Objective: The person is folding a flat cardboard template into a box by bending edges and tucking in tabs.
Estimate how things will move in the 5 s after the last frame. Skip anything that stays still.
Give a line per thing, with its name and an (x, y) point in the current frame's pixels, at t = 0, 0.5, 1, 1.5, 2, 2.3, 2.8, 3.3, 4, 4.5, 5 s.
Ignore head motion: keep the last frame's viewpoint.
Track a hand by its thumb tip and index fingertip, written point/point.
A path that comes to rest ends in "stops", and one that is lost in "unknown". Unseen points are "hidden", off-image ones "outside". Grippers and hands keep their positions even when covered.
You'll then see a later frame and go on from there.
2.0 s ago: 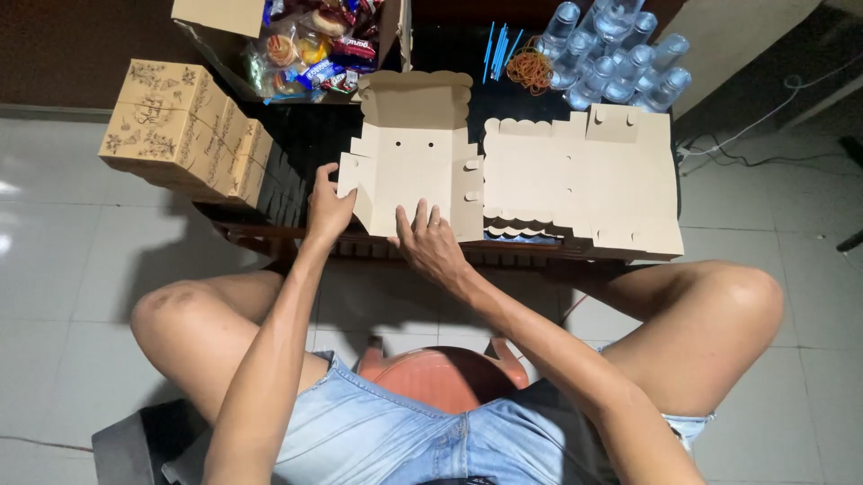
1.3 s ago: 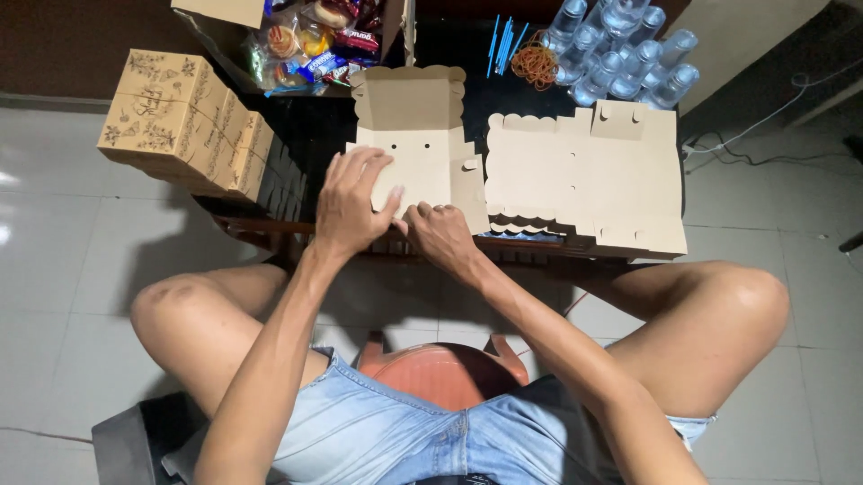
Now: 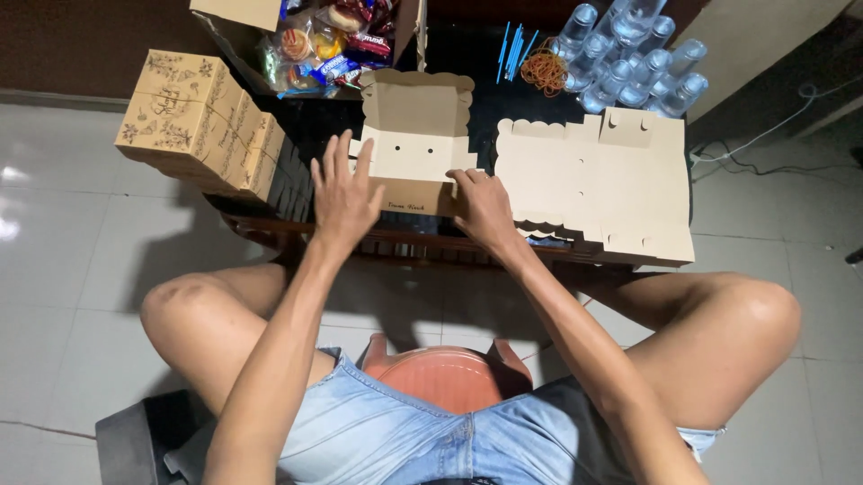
left hand: (378, 190)/(369, 141) (452, 269)/(440, 211) (416, 230)/(372, 179) (466, 269)/(441, 212) (401, 216)/(355, 181) (416, 219)/(399, 156) (404, 216)/(400, 207) (422, 223)/(413, 184) (431, 227)/(416, 185) unknown
right hand: (460, 212)/(448, 177) (449, 216)/(439, 191) (450, 219)/(440, 192) (448, 217)/(440, 191) (449, 221)/(440, 191) (443, 217)/(436, 185) (441, 216)/(429, 192) (436, 247)/(429, 232) (438, 184)/(446, 142) (451, 117)/(476, 92) (448, 128)/(447, 126)

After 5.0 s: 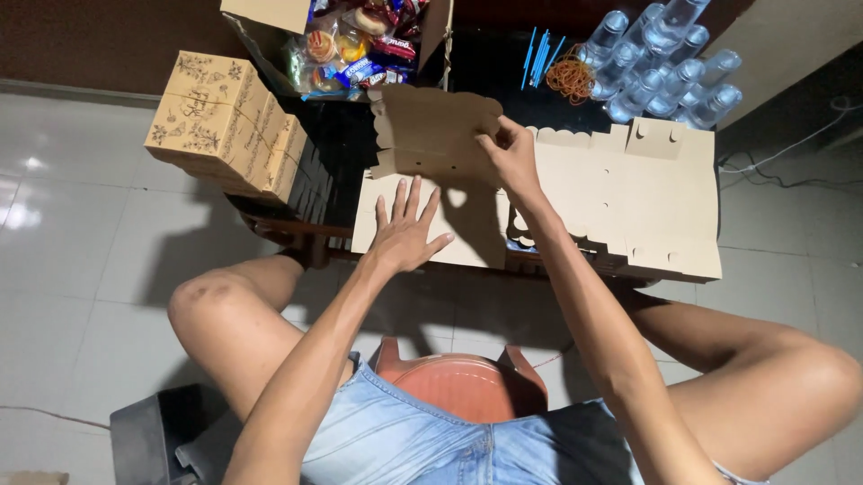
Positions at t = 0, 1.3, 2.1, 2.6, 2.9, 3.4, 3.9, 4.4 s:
brown cardboard box template: (431, 175) (435, 209) stops
left hand: (454, 233)/(438, 194) (420, 202)/(416, 166) (497, 226)/(481, 184) (486, 224)/(469, 179) (469, 216)/(449, 171) (425, 193)/(389, 153) (390, 189)/(369, 154) (420, 285)/(433, 198)
right hand: (475, 137)/(474, 134) (435, 242)/(441, 207) (444, 232)/(450, 189) (443, 231)/(455, 185) (441, 227)/(458, 185) (438, 222)/(459, 185) (438, 221)/(459, 184) (449, 242)/(462, 196)

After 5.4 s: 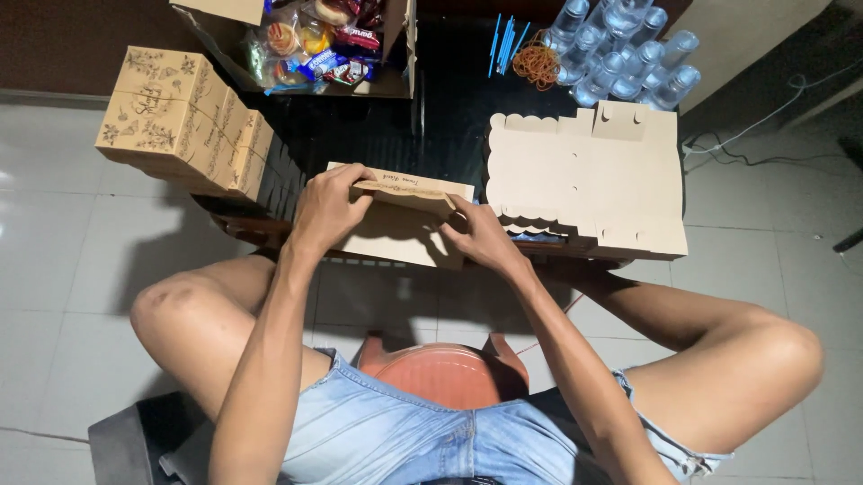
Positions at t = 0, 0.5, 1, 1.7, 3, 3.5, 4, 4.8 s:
brown cardboard box template: (401, 213) (411, 227) (410, 226) (409, 223) (415, 220) (422, 216) (445, 208) (372, 209)
left hand: (367, 195)/(375, 184) (389, 186)/(383, 169) (383, 181)/(388, 166) (381, 183)/(388, 178) (368, 191)/(368, 187) (376, 176)/(375, 175) (402, 199)/(399, 199) (351, 162)/(364, 156)
right hand: (438, 223)/(432, 199) (459, 195)/(449, 196) (457, 196)/(451, 201) (438, 207)/(439, 178) (458, 193)/(449, 188) (479, 186)/(465, 172) (528, 154)/(521, 152) (461, 221)/(452, 186)

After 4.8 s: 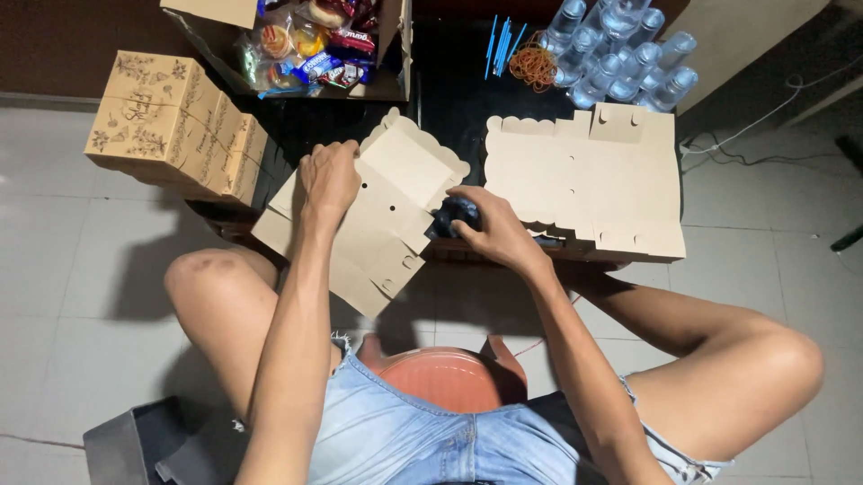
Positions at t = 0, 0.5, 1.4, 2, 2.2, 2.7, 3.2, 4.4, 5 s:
brown cardboard box template: (367, 212) (372, 200) (415, 173) (436, 183) (437, 181) stops
left hand: (344, 164)/(358, 158) (369, 160)/(383, 151) (414, 133)/(426, 92) (433, 247)/(400, 194) (410, 283)/(400, 194) (372, 233)/(380, 188) (370, 226)/(363, 196) (396, 213)/(380, 180) (371, 213)/(353, 171)
right hand: (456, 224)/(446, 189) (436, 231)/(423, 224) (462, 214)/(458, 213) (491, 223)/(493, 212) (469, 245)/(471, 199) (433, 253)/(421, 213) (427, 224)/(430, 189) (405, 265)/(402, 220) (411, 256)/(416, 222)

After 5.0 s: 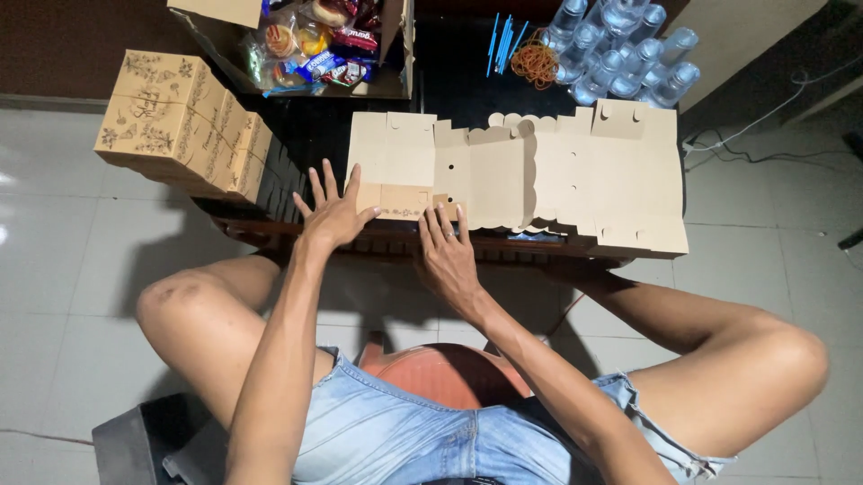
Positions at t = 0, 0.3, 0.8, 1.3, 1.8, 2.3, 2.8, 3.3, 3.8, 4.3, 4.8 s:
brown cardboard box template: (440, 171) (434, 160) (431, 159) (416, 169) (394, 179) (383, 171) stops
left hand: (374, 209)/(356, 168) (405, 219)/(405, 170) (382, 211)/(384, 201) (357, 224)/(357, 219) (341, 215)/(345, 214) (386, 245)/(390, 199) (388, 229)/(394, 199) (398, 212)/(392, 200) (404, 216)/(393, 173) (398, 213)/(390, 173) (408, 214)/(396, 182)
right hand: (414, 252)/(418, 217) (432, 227)/(441, 183) (453, 238)/(443, 195) (432, 245)/(427, 225) (427, 239)/(423, 225) (422, 242)/(413, 210) stops

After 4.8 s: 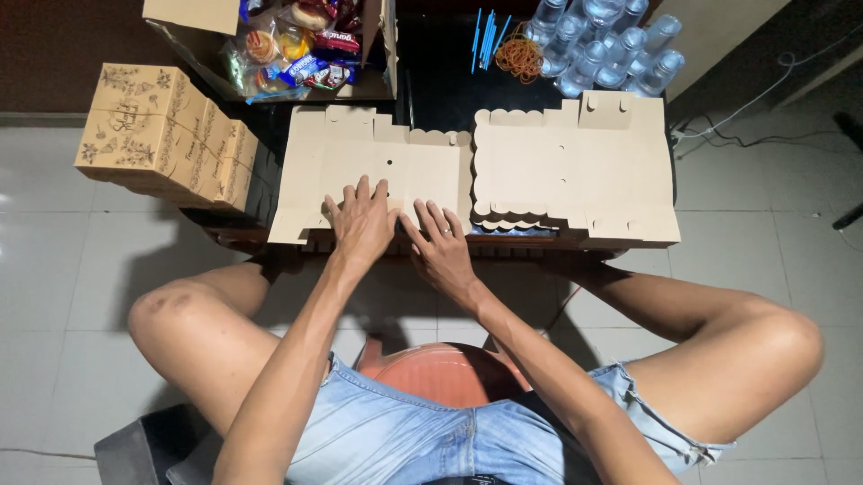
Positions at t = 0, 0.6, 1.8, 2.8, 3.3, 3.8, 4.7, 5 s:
brown cardboard box template: (374, 174) (374, 173) (372, 173) (349, 175) stops
left hand: (396, 215)/(384, 183) (376, 212)/(371, 181) (380, 213)/(376, 191) (368, 225)/(363, 202) (394, 220)/(390, 209) (408, 213)/(393, 196) (391, 212)/(379, 180) (394, 215)/(383, 186)
right hand: (414, 245)/(401, 215) (415, 247)/(400, 216) (417, 245)/(406, 211) (420, 233)/(418, 209) (423, 223)/(420, 208) (417, 235)/(416, 209) stops

